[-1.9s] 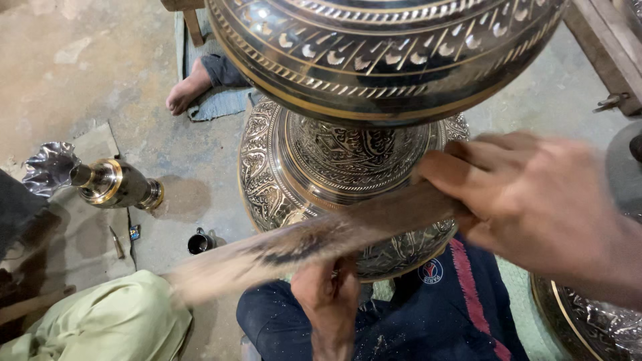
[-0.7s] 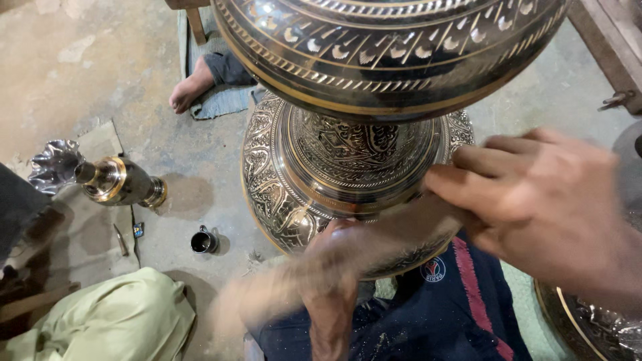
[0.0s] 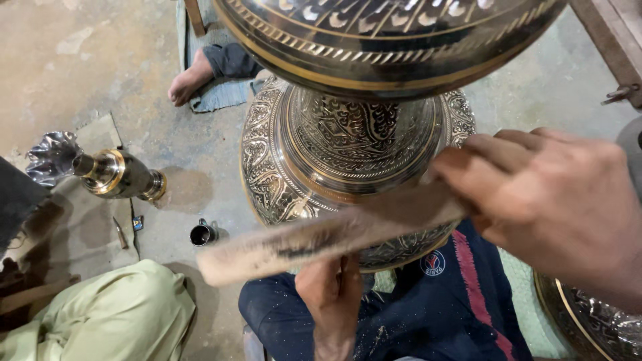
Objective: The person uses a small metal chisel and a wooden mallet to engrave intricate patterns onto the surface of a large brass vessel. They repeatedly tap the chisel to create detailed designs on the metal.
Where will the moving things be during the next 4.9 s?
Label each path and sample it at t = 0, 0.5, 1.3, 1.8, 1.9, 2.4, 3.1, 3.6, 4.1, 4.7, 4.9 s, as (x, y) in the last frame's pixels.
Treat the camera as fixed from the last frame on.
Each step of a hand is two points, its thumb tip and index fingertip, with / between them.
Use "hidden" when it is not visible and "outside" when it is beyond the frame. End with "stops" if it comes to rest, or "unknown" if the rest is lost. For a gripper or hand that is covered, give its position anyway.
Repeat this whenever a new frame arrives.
wooden mallet stick: (336, 233) (327, 261) (369, 235) (372, 235) (358, 249) (323, 222) (335, 272) (327, 296) (338, 266) (344, 248) (331, 253)
small metal chisel: (340, 269) (337, 268) (333, 268) (346, 227) (349, 219) (327, 252) (329, 240) (330, 243) (340, 226) (316, 270) (338, 224)
left hand: (351, 249)/(346, 247) (347, 249)/(339, 233) (345, 243)/(341, 226) (344, 242)/(344, 226) (350, 258)/(341, 241) (341, 247)/(337, 247) (341, 257)/(336, 235) (347, 242)/(343, 237) (341, 251)/(330, 234) (326, 250)/(321, 245) (334, 249)/(327, 232)
right hand: (457, 200)/(456, 173) (465, 230)/(446, 193) (455, 217)/(421, 164) (485, 213)/(461, 179) (488, 220)/(464, 176) (456, 265)/(437, 206) (455, 241)/(435, 209) (426, 238)/(419, 220) (450, 229)/(447, 205) (460, 268)/(454, 225) (460, 265)/(443, 226)

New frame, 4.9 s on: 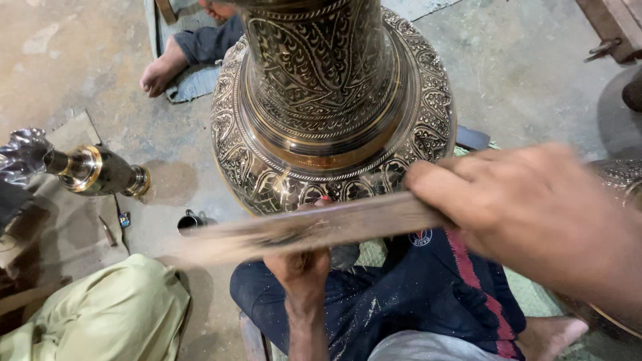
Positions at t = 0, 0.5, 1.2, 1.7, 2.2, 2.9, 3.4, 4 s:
wooden mallet stick: (316, 227) (306, 260) (330, 293) (338, 216) (336, 206) (348, 204) (342, 232) (344, 231)
small metal chisel: (324, 200) (318, 216) (320, 221) (314, 232) (308, 242) (319, 215) (327, 195) (332, 200)
left hand: (322, 226)/(313, 209) (337, 229)/(337, 213) (327, 220)/(327, 212) (320, 217)/(314, 195) (320, 218)/(317, 217) (310, 224)/(306, 228) (323, 223)/(328, 212) (335, 230)/(335, 202)
right hand: (447, 225)/(426, 187) (452, 220)/(426, 182) (416, 231)/(406, 201) (449, 187)/(448, 170) (454, 225)/(453, 180) (462, 240)/(459, 203) (453, 248)/(447, 213) (453, 224)/(452, 202)

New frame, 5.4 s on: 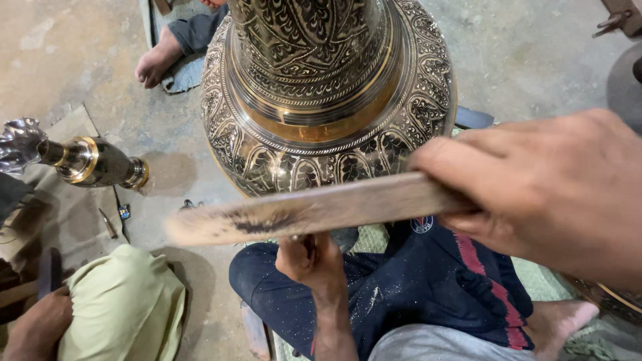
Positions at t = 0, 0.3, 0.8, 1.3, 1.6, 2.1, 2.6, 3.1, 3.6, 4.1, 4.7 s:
wooden mallet stick: (321, 209) (284, 298) (293, 276) (307, 260) (324, 236) (290, 264) (381, 160) (500, 160) (506, 134) (410, 163) (418, 154)
small metal chisel: (298, 240) (301, 222) (301, 222) (304, 219) (314, 201) (306, 213) (247, 190) (350, 165) (355, 163) hidden hidden
left hand: (315, 209)/(300, 209) (313, 225)/(296, 205) (317, 230)/(307, 207) (325, 212)/(309, 209) (288, 247)/(309, 219) (330, 216)/(308, 209) (269, 199)/(251, 184) (344, 183)/(348, 152) (330, 186)/(349, 149) (331, 190)/(347, 177) (338, 187)/(350, 173)
right hand: (448, 226)/(430, 171) (393, 235)/(373, 207) (417, 216)/(414, 192) (445, 207)/(443, 189) (420, 190)/(422, 168) (434, 197)/(419, 171) (452, 203)/(474, 135) (524, 237)/(546, 182) (495, 204)/(506, 168) (487, 192)/(482, 158) (492, 173)/(483, 138)

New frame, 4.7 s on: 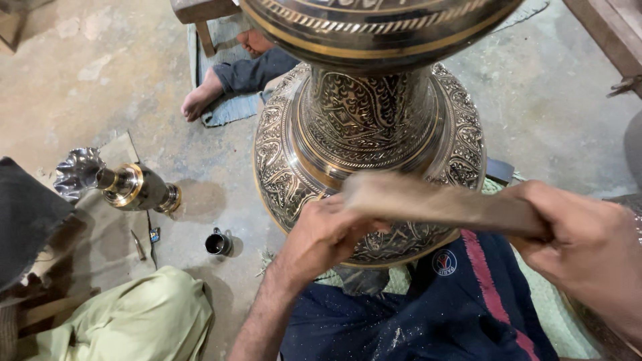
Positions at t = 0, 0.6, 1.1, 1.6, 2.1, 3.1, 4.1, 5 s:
wooden mallet stick: (443, 205) (495, 187) (431, 199) (426, 207) (460, 194) (436, 202) (440, 196) (494, 265)
small metal chisel: hidden (392, 205) hidden hidden hidden hidden hidden (377, 221)
left hand: (372, 229)/(386, 220) (375, 219)/(393, 193) (369, 216)/(389, 207) (371, 226)/(390, 217) (377, 224)/(390, 205) (378, 217)/(402, 210) (377, 211)/(396, 208) (400, 217)/(383, 195)
right hand: (510, 229)/(504, 198) (500, 252)/(501, 219) (494, 240)/(496, 204) (519, 228)/(500, 198) (509, 226)/(506, 196) (478, 239)/(482, 220) (505, 217)/(496, 187) (472, 296)/(469, 277)

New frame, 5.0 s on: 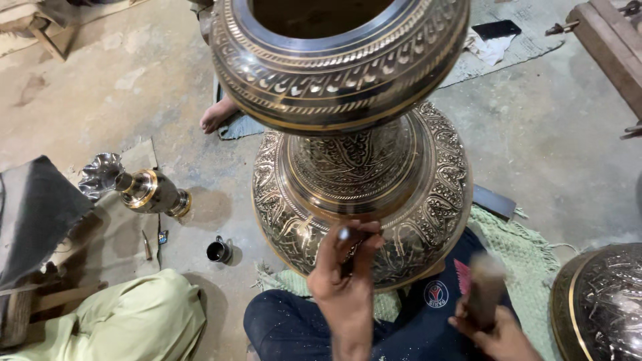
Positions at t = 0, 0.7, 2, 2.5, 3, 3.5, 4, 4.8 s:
wooden mallet stick: (485, 293) (409, 216) (354, 258) (378, 230) (371, 225) (357, 246) (348, 265) (379, 235)
small metal chisel: (347, 244) (377, 254) (360, 225) (369, 264) (374, 262) (370, 269) (368, 266) (366, 260)
left hand: (370, 242)/(354, 219) (385, 235)/(378, 222) (368, 243)/(372, 237) (372, 238)/(372, 234) (385, 241)/(379, 234) (373, 243)/(376, 243) (379, 250)/(377, 235) (374, 247)/(372, 235)
right hand: (460, 323)/(459, 303) (511, 218)/(499, 175) (466, 204)/(456, 173) (475, 193)/(471, 171) (478, 193)/(480, 174) (473, 215)/(470, 192) (462, 214)/(462, 188) (471, 207)/(465, 189)

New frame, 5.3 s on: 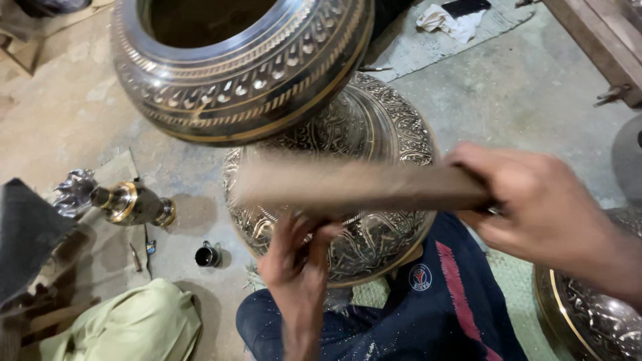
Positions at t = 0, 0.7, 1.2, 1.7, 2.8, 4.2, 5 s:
wooden mallet stick: (363, 187) (449, 191) (417, 208) (436, 198) (504, 164) (425, 211) (410, 267)
small metal chisel: (305, 241) (361, 214) (362, 215) (363, 216) (370, 212) hidden (271, 225)
left hand: (330, 226)/(310, 202) (360, 233)/(362, 202) (369, 238)/(363, 224) (363, 242)/(367, 212) (355, 225)/(375, 202) (355, 230)/(378, 220) (294, 237)/(272, 203)
right hand: (443, 211)/(444, 185) (479, 243)/(487, 203) (469, 238)/(469, 211) (474, 235)/(464, 215) (454, 250)/(461, 227) (472, 242)/(471, 218) (454, 334)/(449, 310)

